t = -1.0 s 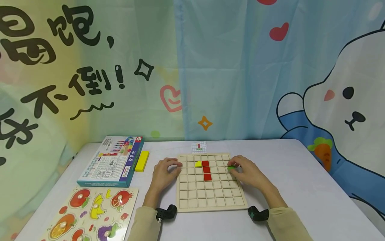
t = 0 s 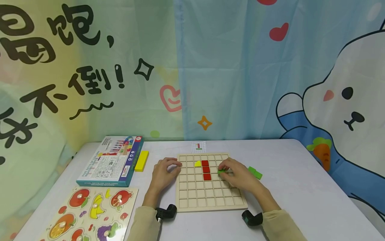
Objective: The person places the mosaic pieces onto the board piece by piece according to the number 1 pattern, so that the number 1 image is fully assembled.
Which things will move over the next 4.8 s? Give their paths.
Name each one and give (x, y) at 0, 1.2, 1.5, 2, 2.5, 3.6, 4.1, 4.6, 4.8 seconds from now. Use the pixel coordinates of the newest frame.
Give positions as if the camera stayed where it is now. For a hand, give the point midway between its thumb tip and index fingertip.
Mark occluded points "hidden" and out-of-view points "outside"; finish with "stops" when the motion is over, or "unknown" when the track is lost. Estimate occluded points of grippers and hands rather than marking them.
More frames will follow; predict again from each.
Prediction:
green square mosaic tile: (221, 172) (208, 181) (205, 183) (202, 186) stops
right hand: (223, 171) (211, 179) (209, 181) (205, 184) (205, 185) (207, 182) (219, 172) (234, 167) (239, 167)

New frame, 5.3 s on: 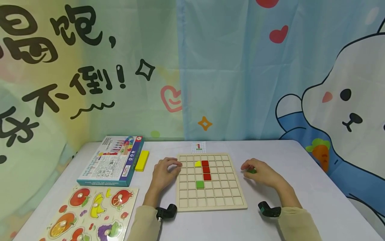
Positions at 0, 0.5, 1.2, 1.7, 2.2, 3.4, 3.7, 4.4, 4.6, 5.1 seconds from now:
green square mosaic tile: (251, 171) (250, 169) (249, 169) (244, 169) (235, 171) (222, 175) (219, 176) (212, 183) (211, 184) (209, 185)
right hand: (246, 170) (250, 168) (249, 168) (244, 168) (237, 170) (223, 174) (221, 175) (214, 182) stops

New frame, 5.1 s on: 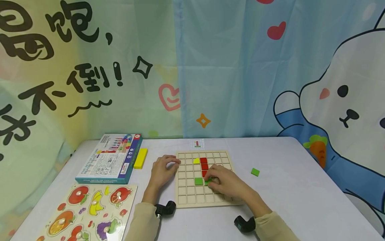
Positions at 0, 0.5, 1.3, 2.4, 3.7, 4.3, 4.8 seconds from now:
right hand: (211, 181) (211, 180) (210, 179) (223, 171) (248, 170) (256, 170) (254, 168)

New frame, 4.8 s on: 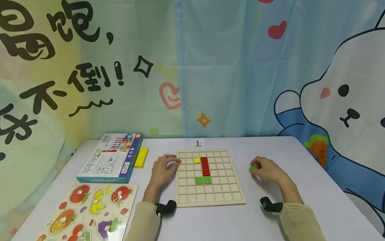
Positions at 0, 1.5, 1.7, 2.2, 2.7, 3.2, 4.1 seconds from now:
green square mosaic tile: (253, 168) (232, 172) (228, 173) (223, 175) (217, 179) (216, 179) hidden
right hand: (254, 168) (233, 171) (231, 171) (225, 174) (219, 178) (218, 178) unknown

